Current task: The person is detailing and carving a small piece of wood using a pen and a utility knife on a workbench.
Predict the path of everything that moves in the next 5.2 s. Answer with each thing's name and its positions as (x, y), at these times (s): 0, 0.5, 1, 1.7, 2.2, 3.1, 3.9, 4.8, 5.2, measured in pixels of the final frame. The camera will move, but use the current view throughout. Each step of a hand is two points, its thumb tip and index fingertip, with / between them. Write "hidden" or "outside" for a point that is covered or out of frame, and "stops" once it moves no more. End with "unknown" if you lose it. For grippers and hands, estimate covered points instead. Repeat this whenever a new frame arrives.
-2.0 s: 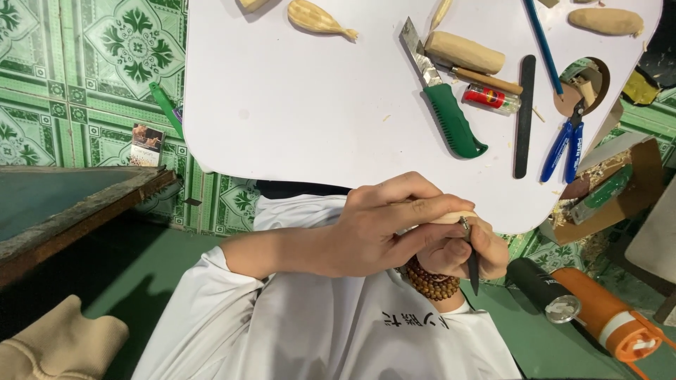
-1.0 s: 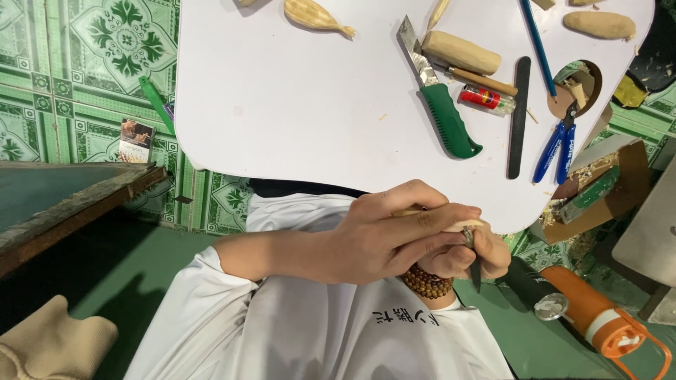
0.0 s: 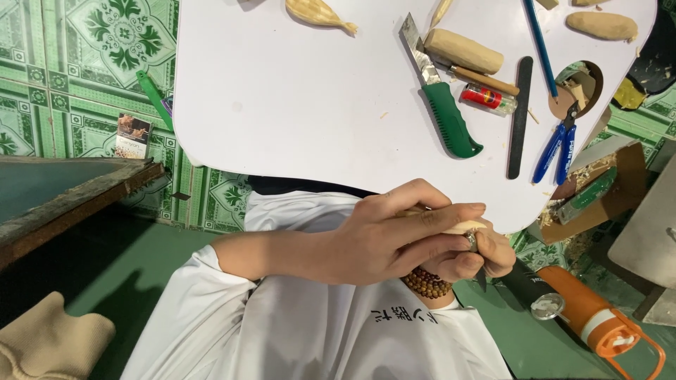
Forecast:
small flat carved wood piece: (454, 227) (451, 220) (442, 203) (429, 190) (437, 181) (428, 184) (428, 185) (420, 185) (422, 186)
black pen-style craft knife: (476, 256) (470, 256) (489, 250) (496, 224) (477, 243) (450, 243) (448, 246) (440, 245) (463, 245)
left hand: (452, 241)/(474, 209) (452, 230)/(475, 210) (446, 219)/(473, 186) (438, 206)/(444, 174) (430, 185)/(464, 166) (440, 187)/(466, 174) (447, 188)/(465, 173) (445, 189)/(457, 179) (450, 196)/(463, 174)
right hand: (481, 262)/(487, 260) (482, 262)/(497, 262) (483, 229)/(492, 241) (489, 202)/(468, 185) (469, 234)/(475, 207) (436, 219)/(457, 203) (434, 218)/(453, 199) (430, 214)/(442, 201) (456, 222)/(464, 203)

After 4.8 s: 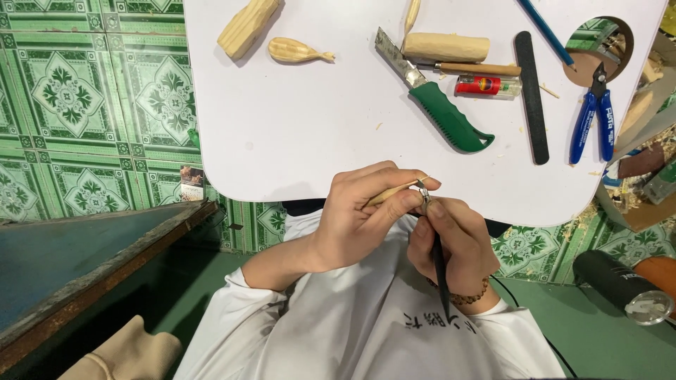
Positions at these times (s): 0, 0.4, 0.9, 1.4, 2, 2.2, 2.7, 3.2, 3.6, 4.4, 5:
small flat carved wood piece: (392, 192) (394, 193) (393, 195) (391, 193) (397, 209) (392, 200) (401, 190) (406, 190) (392, 187) (381, 134) (362, 141)
black pen-style craft knife: (436, 249) (454, 247) (447, 251) (471, 249) (479, 222) (497, 213) (460, 244) (453, 246) (474, 248) (431, 182) (422, 176)
left hand: (417, 193)/(431, 181) (422, 199)/(434, 174) (421, 197)/(432, 179) (411, 195)/(429, 170) (410, 211)/(408, 192) (407, 203)/(411, 191) (416, 198)/(429, 175) (419, 194)/(426, 174) (403, 195)/(424, 177) (380, 138)/(381, 133) (381, 139)/(379, 134)
right hand: (427, 218)/(427, 204) (443, 224)/(450, 203) (433, 219)/(436, 203) (458, 227)/(460, 208) (440, 204)/(429, 195) (467, 183)/(455, 180) (444, 218)/(454, 202) (445, 219)/(455, 207) (456, 229)/(459, 202) (406, 153)/(406, 148) (402, 151)/(402, 144)

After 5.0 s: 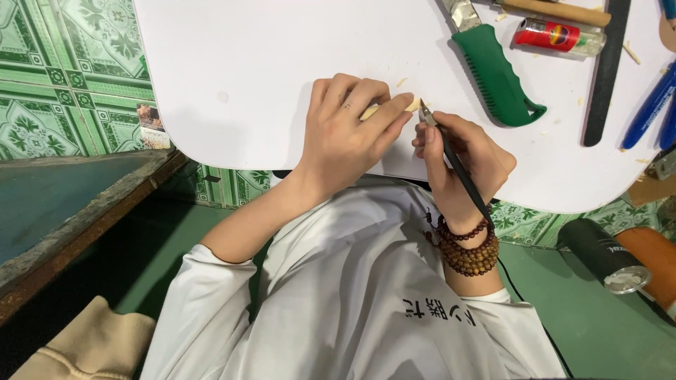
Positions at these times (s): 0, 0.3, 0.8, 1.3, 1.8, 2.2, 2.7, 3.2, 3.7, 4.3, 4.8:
small flat carved wood piece: (382, 108) (384, 107) (382, 110) (381, 112) (402, 154) (403, 170) (402, 175) (404, 176) (403, 175) (409, 175) (411, 181)
black pen-style craft knife: (455, 161) (453, 162) (449, 165) (453, 170) (449, 213) (459, 222) (457, 222) (463, 223) (462, 222) (468, 223) (468, 230)
left hand: (408, 107)/(407, 99) (408, 104)/(407, 98) (407, 105)/(407, 105) (408, 110)/(409, 111) (411, 165)/(422, 153) (419, 184)/(424, 165) (420, 187)/(424, 179) (422, 190)/(417, 185) (415, 187)/(413, 185) (421, 195)/(426, 178) (423, 195)/(420, 196)
right hand: (433, 125)/(435, 115) (432, 127)/(435, 117) (429, 133)/(433, 122) (436, 137)/(439, 128) (425, 186)/(438, 182) (432, 188)/(444, 194) (451, 194)/(455, 197) (445, 192)/(455, 196) (465, 193)/(460, 199) (456, 201)/(461, 195) (460, 199)/(466, 201)

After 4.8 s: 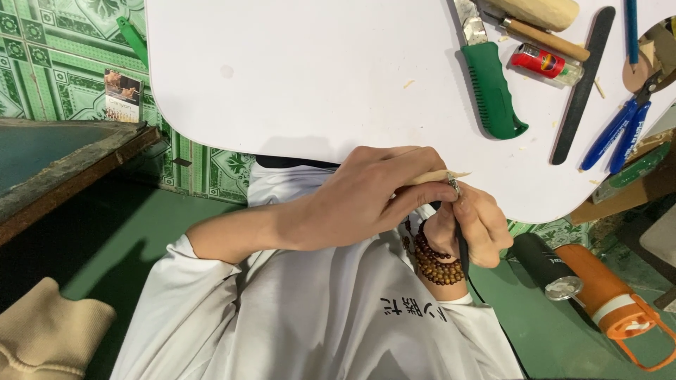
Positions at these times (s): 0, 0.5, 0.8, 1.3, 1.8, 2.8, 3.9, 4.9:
small flat carved wood piece: (431, 176) (433, 176) (434, 180) (428, 179) (432, 180) (428, 184) (445, 183) (447, 188)
black pen-style craft knife: (462, 230) (480, 231) (474, 232) (477, 232) (471, 231) (483, 230) (468, 237) (501, 230)
left hand: (445, 190)/(435, 192) (452, 196)/(443, 188) (450, 200)/(446, 187) (451, 194)/(429, 199) (448, 196)/(440, 190) (450, 196)/(438, 194) (456, 194)/(451, 186) (458, 203)/(453, 188)
right hand: (455, 202)/(463, 203) (470, 227)/(489, 210) (466, 227)/(475, 206) (470, 226)/(483, 210) (466, 225)/(471, 207) (478, 227)/(493, 208) (465, 228)/(479, 213) (500, 235)/(520, 212)

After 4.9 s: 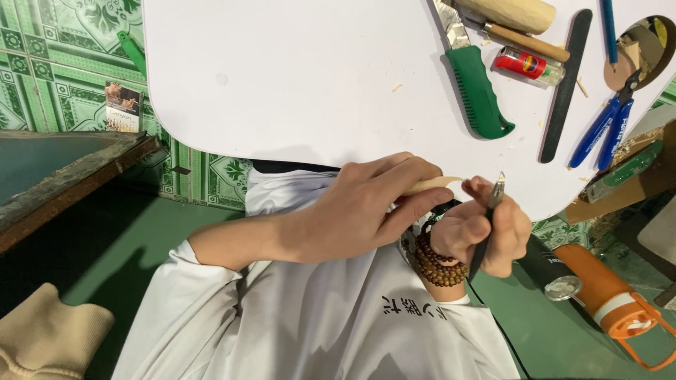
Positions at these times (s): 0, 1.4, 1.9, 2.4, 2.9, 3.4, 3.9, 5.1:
small flat carved wood piece: (430, 185) (431, 182) (425, 169) (426, 157) (383, 107) (389, 109) (427, 152) (430, 184)
black pen-style craft knife: (487, 226) (489, 202) (513, 209) (506, 231) (453, 171) (453, 171) (463, 224) (462, 235)
left hand: (440, 199)/(436, 185) (433, 193)/(450, 164) (426, 180)/(442, 151) (428, 171)/(436, 142) (388, 105)/(404, 108) (398, 114)/(403, 98) (417, 157)/(454, 142) (439, 192)/(467, 173)
right hand: (486, 231)/(504, 208) (463, 190)/(455, 171) (508, 181)/(488, 162) (477, 182)/(478, 179) (428, 137)/(430, 132) (434, 136)/(434, 129) (455, 214)/(464, 188) (458, 228)/(470, 211)

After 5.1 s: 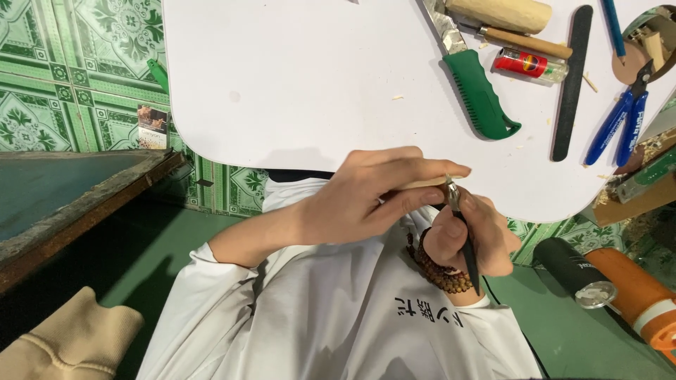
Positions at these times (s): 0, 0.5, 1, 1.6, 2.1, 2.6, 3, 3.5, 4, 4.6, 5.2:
small flat carved wood piece: (425, 183) (424, 175) (426, 175) (430, 177) (406, 136) (392, 130) (383, 125) (376, 121) stops
black pen-style craft knife: (464, 234) (489, 244) (473, 243) (459, 244) (446, 192) (464, 181) (457, 179) (444, 180) (428, 181) (423, 184) (416, 181)
left hand: (433, 190)/(459, 170) (427, 183)/(451, 177) (427, 185)/(449, 171) (426, 185)/(448, 173) (420, 139)/(418, 130) (410, 121)/(392, 117) (396, 138)/(390, 103) (382, 122)/(379, 121) (380, 107)/(383, 115) (380, 107)/(384, 117) (393, 120)/(389, 121)
right hand: (460, 227)/(472, 210) (485, 228)/(483, 205) (459, 223)/(471, 202) (451, 219)/(466, 203) (434, 158)/(443, 148) (448, 148)/(444, 139) (438, 149)/(441, 137) (426, 153)/(426, 141) (415, 155)/(421, 146) (414, 157)/(418, 149) (405, 152)/(408, 145)

